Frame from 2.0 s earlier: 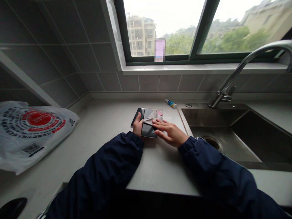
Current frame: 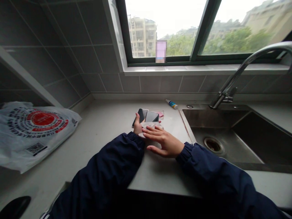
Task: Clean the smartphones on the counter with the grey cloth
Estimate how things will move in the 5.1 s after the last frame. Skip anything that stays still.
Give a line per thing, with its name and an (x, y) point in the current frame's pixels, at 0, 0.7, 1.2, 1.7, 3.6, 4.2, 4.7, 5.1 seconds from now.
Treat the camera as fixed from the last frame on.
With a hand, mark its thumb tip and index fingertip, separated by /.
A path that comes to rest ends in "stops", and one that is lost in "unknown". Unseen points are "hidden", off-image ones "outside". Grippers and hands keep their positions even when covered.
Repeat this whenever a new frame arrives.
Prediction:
white-backed smartphone: (151, 123) (156, 127) (155, 132) (153, 124) hidden (151, 123) (151, 123) (155, 126)
grey cloth: (150, 128) (154, 122) (158, 117) (152, 128) (154, 125) (149, 133) (151, 128) (155, 120)
left hand: (137, 113)/(158, 119) (143, 114)/(160, 116) (146, 115)/(162, 116) (139, 113)/(158, 119) unknown
right hand: (148, 149)/(140, 135) (152, 136)/(148, 121) (155, 130)/(156, 114) (150, 148)/(142, 133) (149, 146)/(144, 126) (150, 146)/(142, 139) (153, 136)/(147, 126) (152, 133)/(154, 116)

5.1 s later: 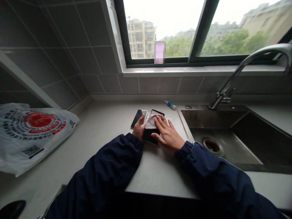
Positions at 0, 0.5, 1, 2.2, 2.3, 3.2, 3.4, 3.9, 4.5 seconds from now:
grey cloth: (153, 121) (157, 119) (149, 131) (151, 131) (150, 132) (152, 123) stops
right hand: (151, 134)/(153, 117) (155, 128)/(159, 116) (152, 137)/(147, 134) (150, 142)/(143, 135) (150, 141)/(143, 131) (152, 135)/(151, 120) stops

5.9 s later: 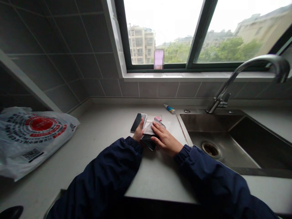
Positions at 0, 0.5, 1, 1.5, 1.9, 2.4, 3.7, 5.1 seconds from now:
grey cloth: (151, 127) (149, 133) (148, 135) (146, 136) (147, 133) (146, 134) stops
right hand: (151, 139)/(150, 125) (150, 143)/(146, 129) (148, 148)/(142, 135) (149, 143)/(143, 132) (148, 145)/(145, 130) (149, 145)/(144, 130) (148, 148)/(142, 132) (147, 147)/(142, 131)

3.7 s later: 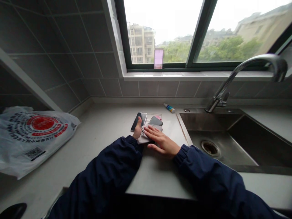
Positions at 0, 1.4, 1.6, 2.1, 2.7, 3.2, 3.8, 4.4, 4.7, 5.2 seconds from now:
white-backed smartphone: (152, 128) hidden (153, 133) (152, 135) (153, 134) stops
grey cloth: (147, 134) (146, 134) (150, 128) (154, 122) (157, 122) (155, 122) (152, 125) (152, 126) (152, 125) (154, 126)
right hand: (148, 147)/(142, 131) (147, 145)/(142, 130) (151, 137)/(147, 124) (156, 129)/(154, 119) (160, 127)/(159, 120) (154, 132)/(155, 120) (150, 138)/(150, 123) (154, 133)/(151, 133) (153, 134)/(149, 127) (151, 138)/(148, 126)

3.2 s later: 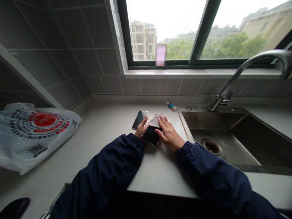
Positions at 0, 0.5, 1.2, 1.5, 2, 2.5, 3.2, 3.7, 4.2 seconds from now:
grey cloth: (156, 120) (153, 123) (154, 124) (153, 123) (156, 125) (156, 124) (152, 131) (152, 128) (153, 125)
right hand: (155, 131)/(157, 118) (152, 136)/(152, 121) (156, 131)/(153, 131) (155, 132)/(151, 125) (152, 136)/(150, 125) (153, 136)/(150, 124) (155, 136)/(148, 135) (153, 137)/(149, 126) (153, 136)/(151, 122)

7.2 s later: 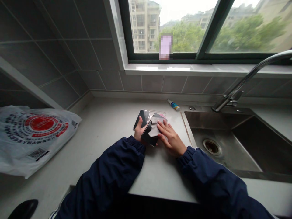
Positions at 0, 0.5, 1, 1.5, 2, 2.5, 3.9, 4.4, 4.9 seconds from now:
white-backed smartphone: (153, 129) (153, 126) (155, 120) (161, 118) (152, 121) (149, 121) (152, 125) (158, 127) (159, 136)
grey cloth: (156, 126) (151, 134) (163, 129) (169, 125) (164, 137) (170, 125) (155, 130) (157, 129) (163, 123)
left hand: (141, 118)/(160, 120) (140, 117)/(156, 119) (144, 116)/(149, 114) (157, 127)/(155, 119) (157, 128)/(155, 115) (148, 118)/(154, 117) (146, 119)/(159, 122) (147, 121)/(160, 123) (151, 123)/(165, 124)
right hand: (158, 135)/(155, 124) (154, 143)/(148, 133) (165, 131)/(162, 122) (171, 122)/(172, 121) (164, 127)/(161, 126) (177, 118)/(173, 118) (152, 149)/(146, 136) (150, 150)/(148, 130) (157, 136)/(161, 118)

